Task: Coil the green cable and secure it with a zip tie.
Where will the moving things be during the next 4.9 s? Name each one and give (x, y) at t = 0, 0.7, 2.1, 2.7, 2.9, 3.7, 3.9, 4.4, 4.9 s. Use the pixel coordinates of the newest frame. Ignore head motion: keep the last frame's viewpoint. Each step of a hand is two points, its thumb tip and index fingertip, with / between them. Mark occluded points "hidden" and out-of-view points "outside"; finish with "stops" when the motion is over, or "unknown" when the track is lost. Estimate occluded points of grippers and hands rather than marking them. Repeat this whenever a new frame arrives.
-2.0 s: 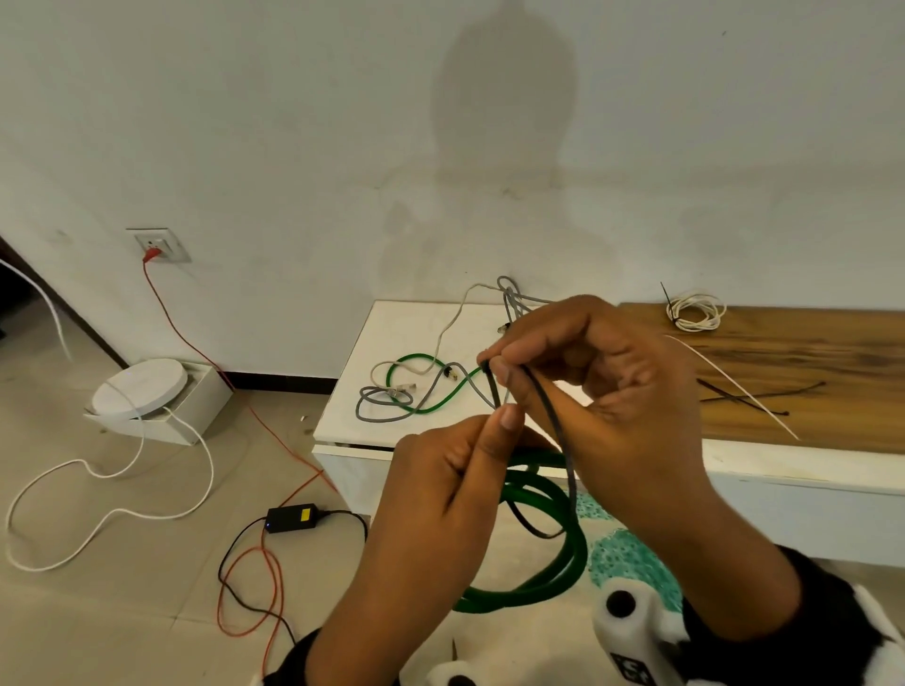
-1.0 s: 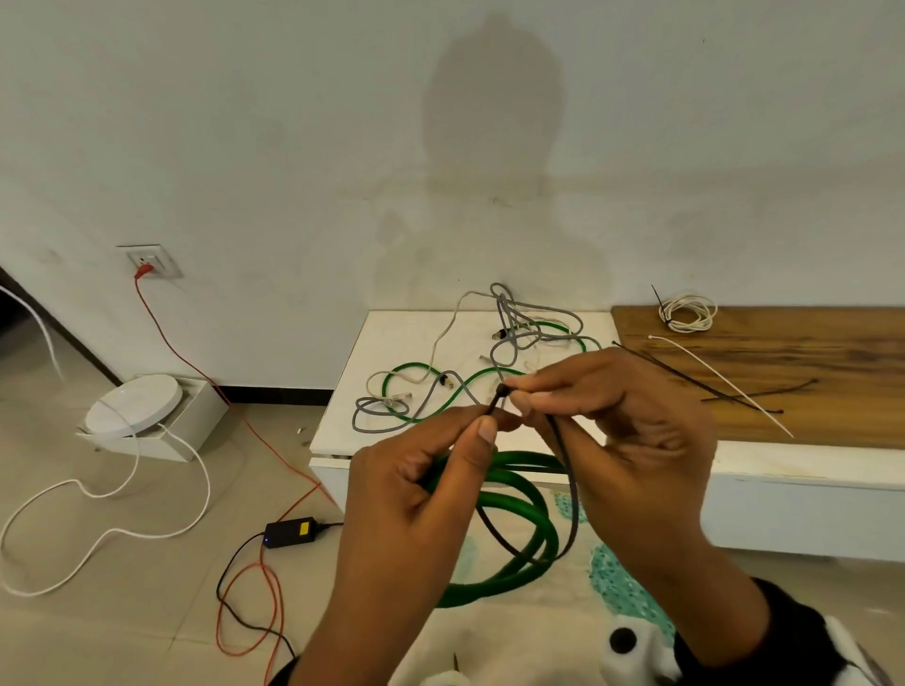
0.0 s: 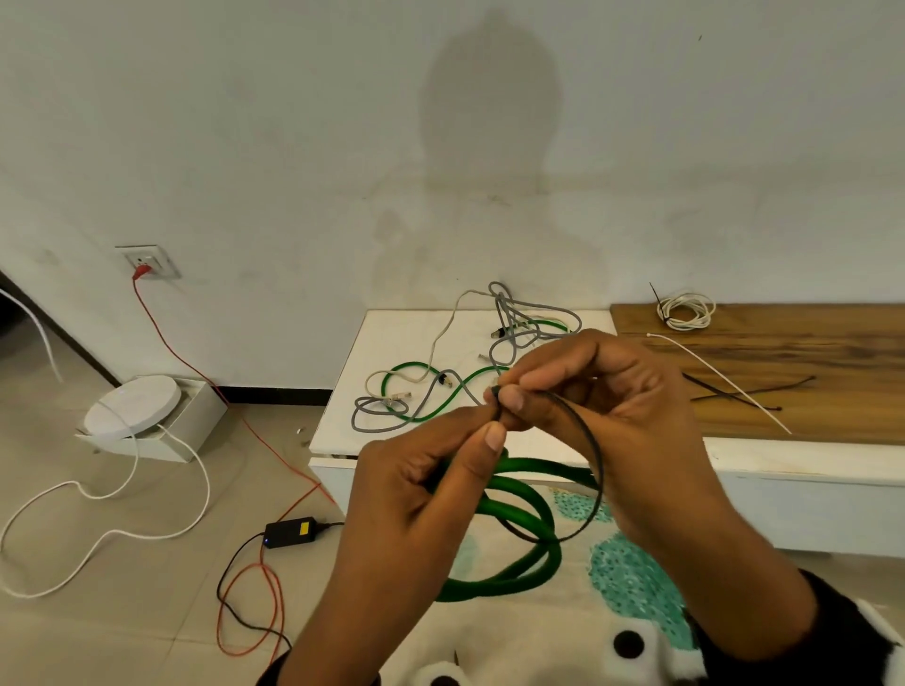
green ethernet cable: (495, 528) (522, 569) (537, 559) (519, 539) (531, 549) (509, 499) (500, 500) (496, 482) (493, 465)
black zip tie: (594, 467) (496, 492) (551, 468) (516, 423) (523, 420) (499, 404) (503, 415) (478, 401) (478, 409)
left hand: (504, 429)/(555, 407) (526, 427)/(567, 479) (545, 438)/(581, 489) (524, 410)/(547, 464) (515, 440)/(556, 470) (456, 398)/(489, 410) (459, 407)/(471, 418) (435, 381)/(441, 413) (440, 395)/(458, 403)
right hand: (507, 409)/(525, 400) (533, 403)/(510, 345) (519, 402)/(517, 400) (508, 427)/(505, 386) (522, 419)/(519, 355) (554, 387)/(536, 373) (561, 391)/(549, 380) (518, 427)/(493, 439) (521, 431)/(529, 446)

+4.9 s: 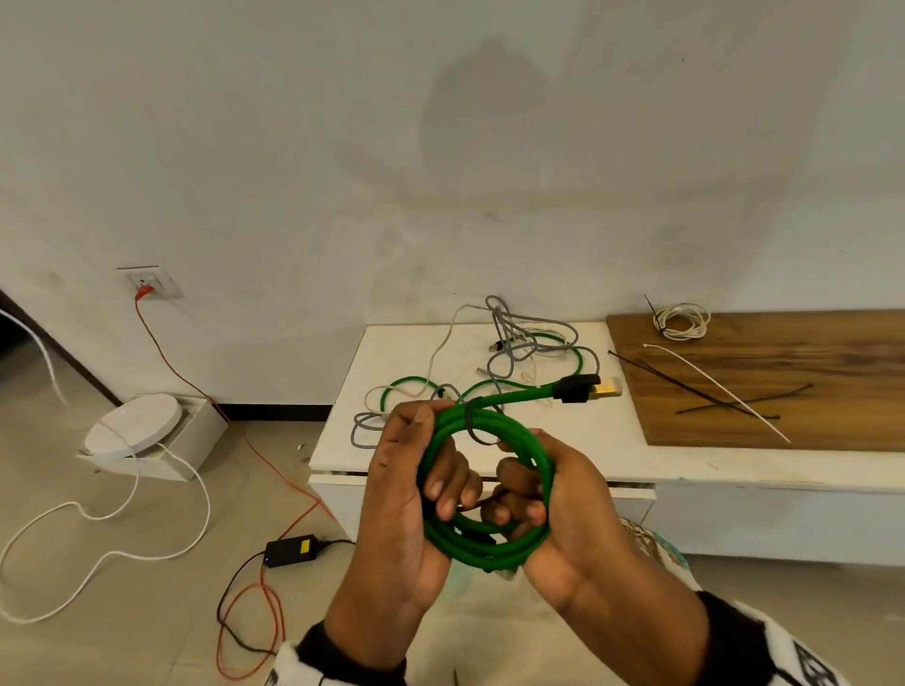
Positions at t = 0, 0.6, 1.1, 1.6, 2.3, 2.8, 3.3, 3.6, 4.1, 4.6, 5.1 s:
green ethernet cable: (486, 481) (470, 498) (477, 502) (487, 518) (466, 493) (468, 499) (479, 506) (481, 505) (477, 498) (471, 492) (452, 455)
black zip tie: (471, 426) (466, 435) (467, 451) (477, 464) (455, 446) (473, 454) (478, 454) (486, 454) (485, 453) (472, 448) (443, 422)
left hand: (433, 413)/(450, 421) (429, 418)/(449, 416) (461, 430)/(473, 436) (478, 440)/(498, 440) (447, 422)/(458, 422) (476, 428)/(479, 412) (478, 438)/(482, 415) (486, 441)/(490, 413) (482, 430)/(484, 430) (482, 412)/(469, 425) (436, 392)/(429, 410)
right hand: (514, 446)/(521, 461) (497, 449)/(477, 463) (491, 439)/(469, 448) (496, 443)/(490, 471) (589, 392)/(574, 381) (496, 426)/(481, 426) (495, 418)/(497, 434) (485, 412)/(482, 409) (485, 411)/(472, 412) (508, 381)/(505, 399) (632, 323)/(626, 327)

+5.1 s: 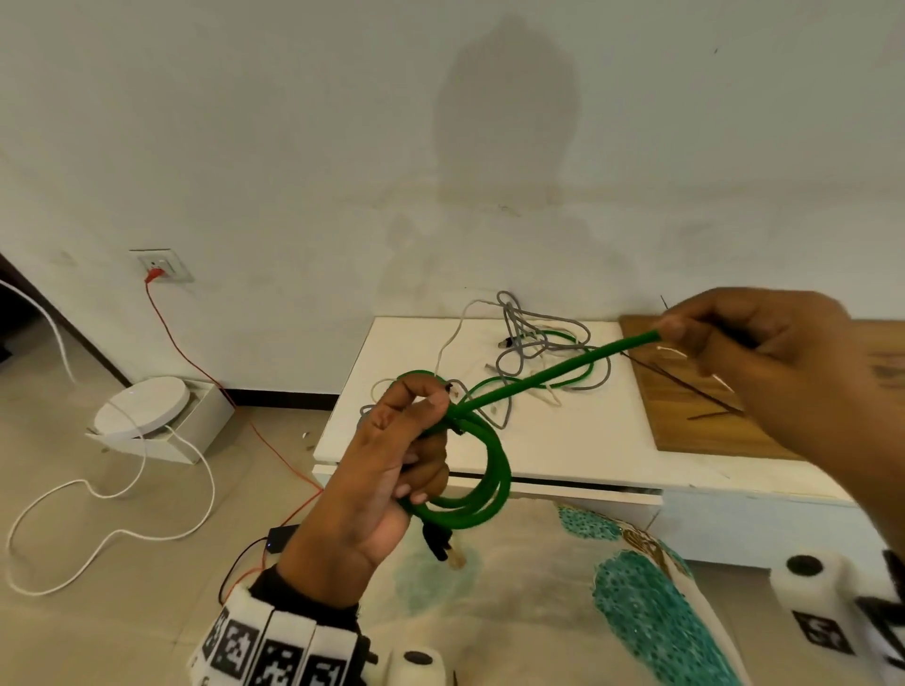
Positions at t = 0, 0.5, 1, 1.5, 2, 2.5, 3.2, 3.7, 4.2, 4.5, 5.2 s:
green ethernet cable: (462, 460) (450, 429) (480, 429) (473, 418) (473, 433) (508, 417) (507, 412) (456, 479) (462, 452) (477, 442) (454, 424)
black zip tie: (454, 424) (419, 389) (438, 390) (424, 374) (419, 380) (457, 370) (460, 390) (371, 484) (372, 484) (370, 482) (358, 461)
left hand: (448, 393)/(440, 411) (394, 364)/(394, 389) (423, 369)/(425, 391) (387, 375)/(439, 376) (417, 387)/(431, 407) (480, 376)/(458, 367) (489, 408)/(490, 397) (437, 465)/(432, 468) (437, 448)/(443, 460) (437, 444)/(458, 459) (476, 459)/(485, 465)
right hand: (659, 329)/(652, 334) (520, 479)/(511, 464) (537, 462)/(533, 442) (478, 532)/(512, 433) (504, 511)/(518, 472) (472, 504)/(471, 479) (467, 519)/(481, 517) (426, 527)/(438, 519) (439, 492)/(461, 486) (442, 484)/(464, 498) (466, 475)/(474, 476)

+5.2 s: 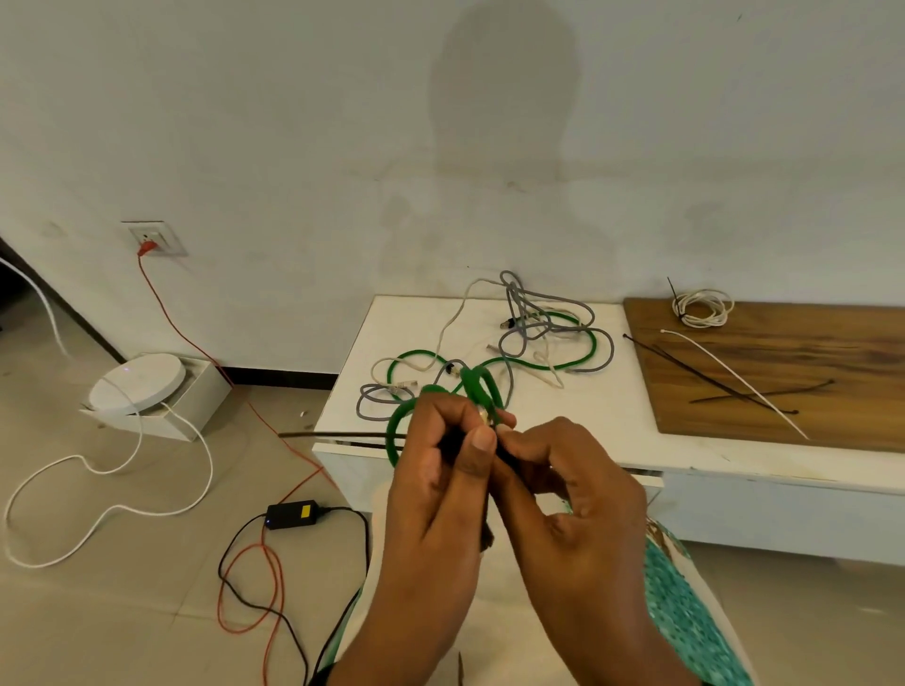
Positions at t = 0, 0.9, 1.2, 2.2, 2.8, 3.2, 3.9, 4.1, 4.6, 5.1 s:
green ethernet cable: (471, 399) (529, 439) (531, 483) (526, 485) (512, 484) (523, 469) (525, 481) (531, 480) (536, 466) (522, 507)
black zip tie: (371, 436) (442, 411) (440, 417) (474, 407) (493, 407) (523, 412) (519, 438) (503, 419) (503, 407) (534, 461)
left hand: (495, 436)/(503, 442) (515, 441)/(529, 425) (515, 474)/(520, 459) (518, 409)/(503, 421) (515, 399)/(510, 407) (540, 414)/(532, 416) (561, 476)/(556, 446) (547, 458)/(532, 440) (543, 433)/(528, 424) (570, 480)/(549, 452)
right hand: (482, 453)/(491, 454) (505, 468)/(529, 436) (526, 468)/(525, 450) (600, 405)/(556, 401) (549, 409)/(523, 422) (596, 413)/(568, 419) (593, 430)/(567, 435) (610, 430)/(581, 435) (618, 408)/(599, 422) (618, 374)/(576, 389)

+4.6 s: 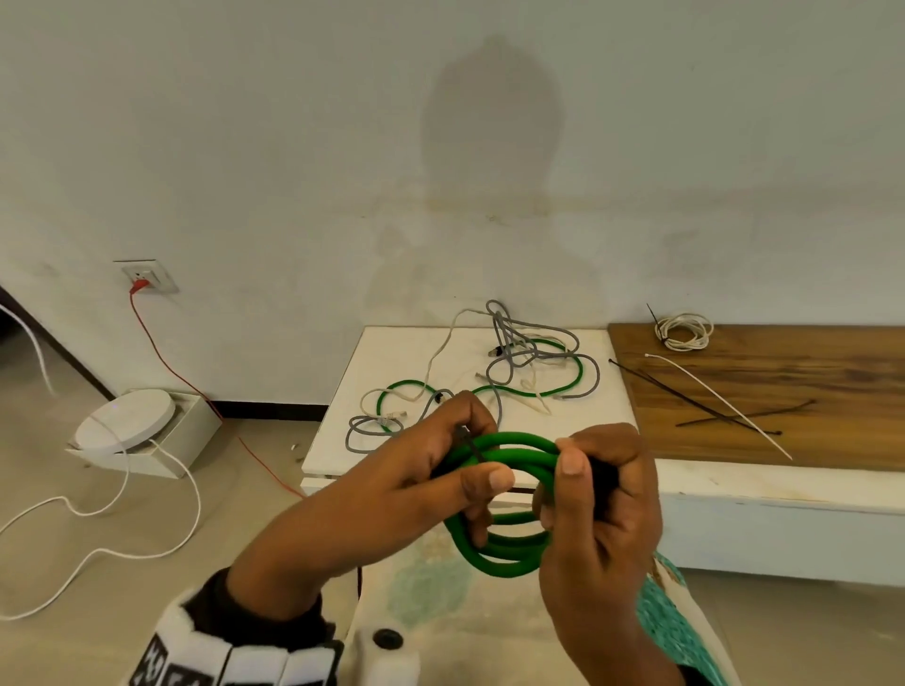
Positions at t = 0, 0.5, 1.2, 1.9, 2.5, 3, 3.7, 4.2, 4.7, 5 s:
green ethernet cable: (503, 502) (493, 543) (489, 564) (490, 588) (502, 573) (516, 592) (501, 519) (533, 432) (545, 388) (548, 391)
black zip tie: (471, 444) (505, 497) (510, 377) (494, 407) (505, 381) (485, 393) (469, 413) (531, 372) (543, 347) (556, 350)
left hand: (508, 469)/(497, 460) (541, 515)/(518, 487) (530, 505)/(521, 466) (519, 480)/(535, 515) (521, 474)/(534, 507) (540, 504)/(556, 548) (490, 419)/(525, 455) (513, 397)/(511, 400) (539, 381)/(537, 380) (542, 379)/(540, 369)
right hand: (578, 444)/(562, 457) (577, 410)/(542, 424) (495, 441)/(489, 448) (493, 455)/(494, 462) (507, 405)/(494, 421) (490, 407)/(484, 425) (497, 442)/(482, 440) (549, 402)/(537, 391) (560, 364)/(555, 350) (565, 384)/(552, 376)

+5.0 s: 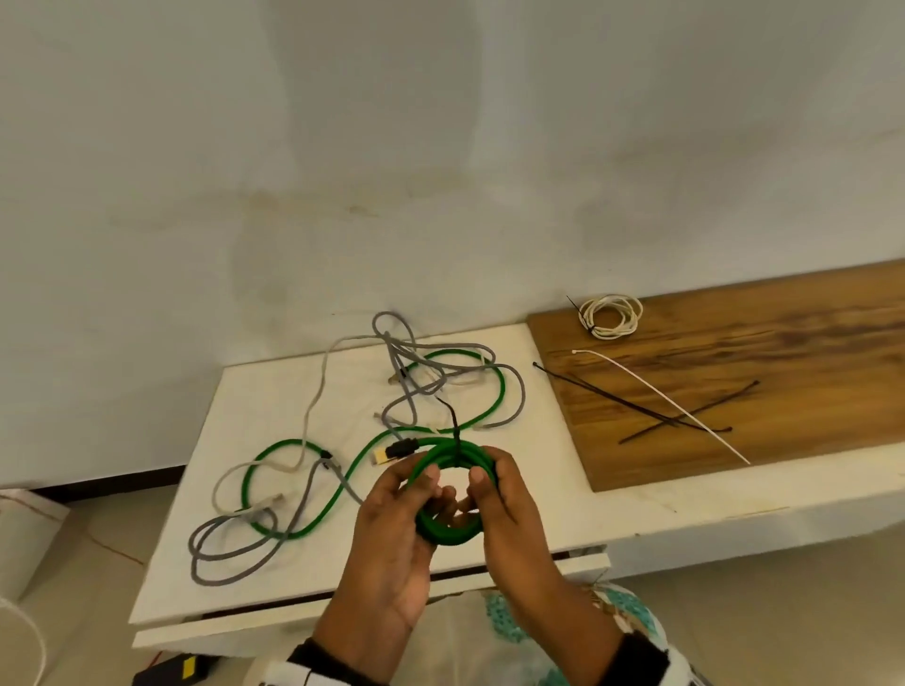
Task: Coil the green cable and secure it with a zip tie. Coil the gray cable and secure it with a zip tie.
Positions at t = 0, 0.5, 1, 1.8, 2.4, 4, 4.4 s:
green ethernet cable: (450, 489) (471, 425) (580, 366) (689, 282) (682, 350) stops
black zip tie: (454, 420) (482, 385) (599, 341) (732, 248) (729, 327) stops
gray cable: (330, 467) (330, 467) (330, 467) (330, 467) (330, 467) (229, 244) (235, 268)
left hand: (440, 469)/(435, 453) (455, 404)/(447, 395) (500, 382)/(482, 370) (492, 427)/(491, 416) (485, 426)/(482, 422) (303, 475)/(224, 403) (342, 447)/(270, 385)
right hand: (474, 466)/(455, 456) (494, 424)/(481, 428) (597, 375)/(591, 366) (708, 285)/(723, 279) (709, 335)/(733, 347) (329, 148)/(299, 168) unknown

